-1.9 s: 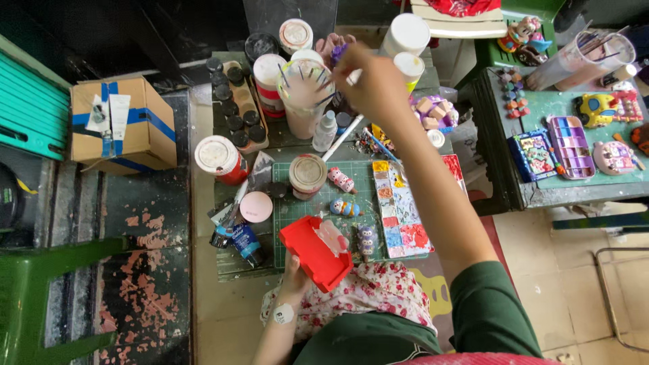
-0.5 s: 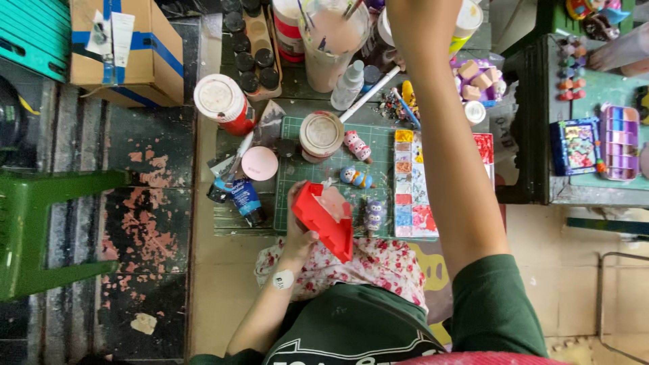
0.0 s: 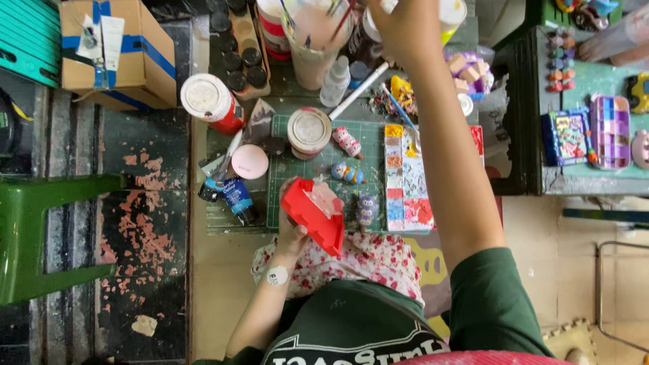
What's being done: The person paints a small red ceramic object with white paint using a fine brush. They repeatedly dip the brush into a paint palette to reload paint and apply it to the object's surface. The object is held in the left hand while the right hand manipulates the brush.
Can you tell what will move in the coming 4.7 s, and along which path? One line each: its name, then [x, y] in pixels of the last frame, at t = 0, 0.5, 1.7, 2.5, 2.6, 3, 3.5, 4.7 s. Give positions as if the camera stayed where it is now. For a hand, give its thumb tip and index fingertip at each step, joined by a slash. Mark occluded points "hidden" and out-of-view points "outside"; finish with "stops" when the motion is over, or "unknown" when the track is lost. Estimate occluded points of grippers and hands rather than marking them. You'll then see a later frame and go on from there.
red ceramic frame with white figure: [313, 215] [314, 214] [303, 214] [288, 191] [292, 191] [289, 191] [299, 198] [301, 200]
fine red paintbrush: hidden hidden hidden [423, 247] [444, 256] [436, 243] [419, 245] [441, 183]
left hand: [303, 232]/[296, 179] [299, 230]/[297, 179] [279, 208]/[298, 183] [246, 193]/[286, 162] [249, 190]/[287, 160] [246, 188]/[282, 158] [275, 206]/[292, 162] [288, 215]/[287, 161]

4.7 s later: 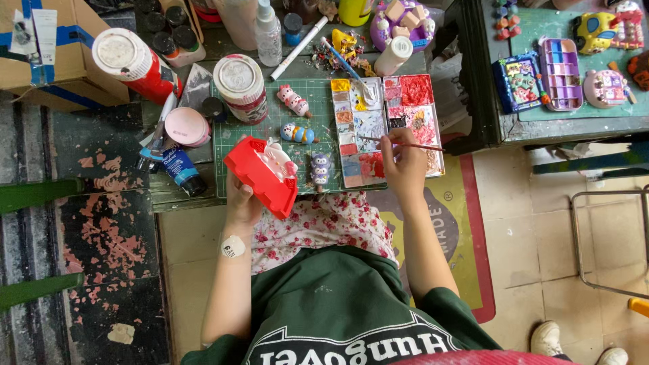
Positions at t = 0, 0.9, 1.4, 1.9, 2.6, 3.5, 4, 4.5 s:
red ceramic frame with white figure: [263, 175] [265, 174] [268, 172] [318, 212] [324, 223] stops
fine red paintbrush: [404, 144] [403, 151] [428, 150] [396, 190] [388, 212] [389, 214] stops
left hand: [247, 190]/[246, 140] [250, 188]/[248, 138] [262, 187]/[244, 138] [329, 252]/[275, 176] [342, 271]/[281, 189] stops
right hand: [385, 139]/[389, 140] [386, 148]/[387, 144] [412, 143]/[410, 145] [392, 187]/[389, 186] [363, 210]/[370, 205] stops

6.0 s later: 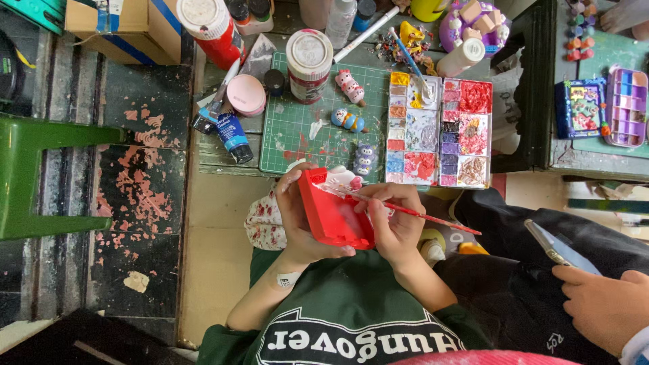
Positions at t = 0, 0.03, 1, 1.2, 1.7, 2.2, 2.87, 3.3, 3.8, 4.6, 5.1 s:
red ceramic frame with white figure: [336, 208] [335, 208] [259, 206] [257, 201] [253, 202] [255, 204] [245, 201] [258, 191] [249, 192] [277, 217] [276, 219]
fine red paintbrush: [408, 212] [407, 211] [331, 182] [327, 174] [322, 174] [327, 182] [479, 136] [475, 141] [468, 135] [365, 158] [356, 173]
left hand: [352, 255]/[297, 171] [351, 255]/[296, 171] [288, 243]/[213, 186] [284, 235]/[210, 182] [282, 234]/[204, 183] [284, 239]/[205, 186] [258, 233]/[198, 177] [268, 218]/[211, 165] [260, 218]/[202, 166] [269, 224]/[261, 160] [270, 225]/[260, 161]
right hand: [375, 199]/[380, 196] [374, 199]/[379, 195] [296, 183]/[300, 178] [291, 177]/[295, 172] [290, 176]/[293, 171] [292, 181]/[297, 173] [448, 119]/[455, 121] [444, 131]/[450, 131] [443, 128]/[449, 126] [326, 171]/[325, 171] [311, 183]/[309, 182]

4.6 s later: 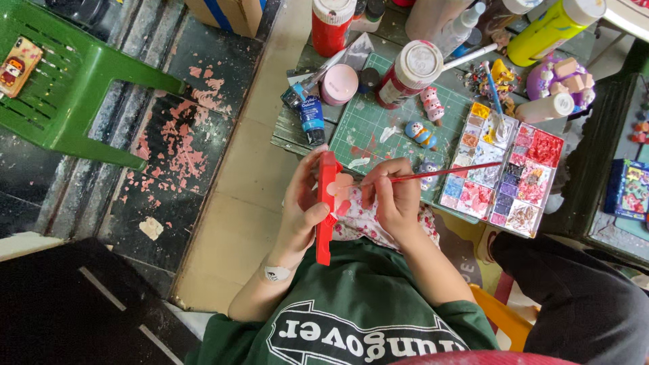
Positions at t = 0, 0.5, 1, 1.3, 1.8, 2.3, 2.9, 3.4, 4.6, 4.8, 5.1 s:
red ceramic frame with white figure: [329, 206] [329, 207] [329, 208] [328, 208] [327, 208] [328, 207] [328, 207] [327, 193] [347, 193] stops
fine red paintbrush: [421, 175] [410, 187] [410, 187] [409, 186] [409, 185] [411, 183] [433, 184] [496, 222] [456, 238] [451, 239] [432, 239]
left hand: [326, 209]/[324, 148] [329, 210]/[324, 149] [329, 211]/[323, 149] [328, 211]/[322, 149] [326, 211]/[320, 149] [326, 211]/[321, 149] [325, 212]/[321, 150] [323, 197]/[309, 143] [351, 213]/[326, 148] [348, 211]/[323, 149] [348, 210]/[320, 150]
right hand: [378, 177]/[377, 176] [363, 184]/[361, 182] [361, 183]/[358, 181] [360, 184]/[357, 182] [359, 183]/[356, 181] [361, 182]/[358, 181] [394, 175]/[390, 173] [475, 203]/[475, 201] [440, 225]/[439, 221] [432, 223]/[430, 219] [414, 225]/[413, 217]

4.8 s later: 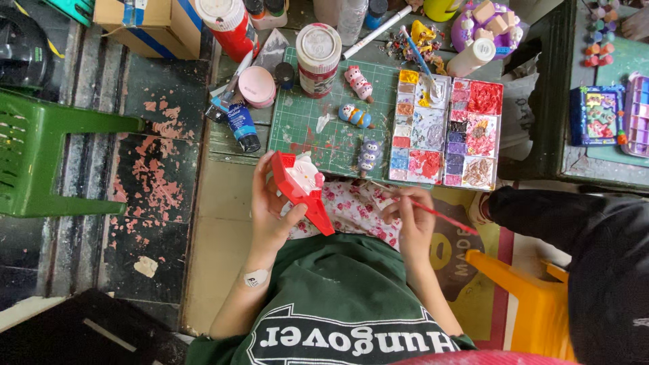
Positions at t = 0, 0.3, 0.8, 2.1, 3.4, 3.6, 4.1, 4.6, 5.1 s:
red ceramic frame with white figure: [301, 190] [300, 188] [299, 206] [300, 214] [314, 177] [322, 177] [322, 181] [317, 203] [317, 206]
fine red paintbrush: [426, 209] [408, 214] [419, 206] [407, 231] [383, 222] [389, 218] [388, 217] [395, 179] [389, 163]
left hand: [306, 207]/[272, 153] [307, 206]/[269, 154] [278, 219]/[278, 166] [280, 230]/[280, 169] [305, 200]/[281, 151] [314, 203]/[288, 149] [325, 210]/[289, 155] [323, 217]/[299, 158] [323, 216]/[301, 160]
right hand: [404, 198]/[402, 194] [388, 203]/[385, 196] [397, 203]/[395, 200] [374, 218]/[382, 214] [354, 208]/[373, 194] [361, 201]/[379, 190] [364, 201]/[374, 193] [385, 175]/[371, 180] [354, 178]/[359, 173]

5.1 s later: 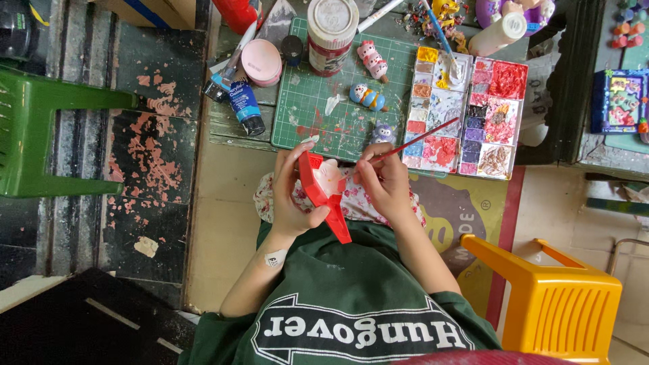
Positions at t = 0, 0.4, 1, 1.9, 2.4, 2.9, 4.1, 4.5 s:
red ceramic frame with white figure: [323, 193] [324, 193] [324, 193] [307, 161] [308, 164] [310, 162] [306, 156] [313, 183]
fine red paintbrush: [399, 148] [402, 146] [404, 143] [379, 202] [388, 203] [410, 199] [448, 177] [406, 161]
left hand: [330, 203]/[307, 143] [332, 205]/[308, 143] [331, 205]/[307, 143] [310, 185]/[269, 136] [312, 189]/[270, 139] [315, 186]/[271, 139] [311, 182]/[266, 144] [316, 208]/[278, 151]
right hand: [361, 162]/[366, 157] [363, 159]/[367, 155] [370, 154]/[374, 151] [358, 183]/[366, 177] [378, 173]/[377, 166] [392, 172]/[384, 163] [423, 167]/[426, 164] [374, 166]/[376, 161]

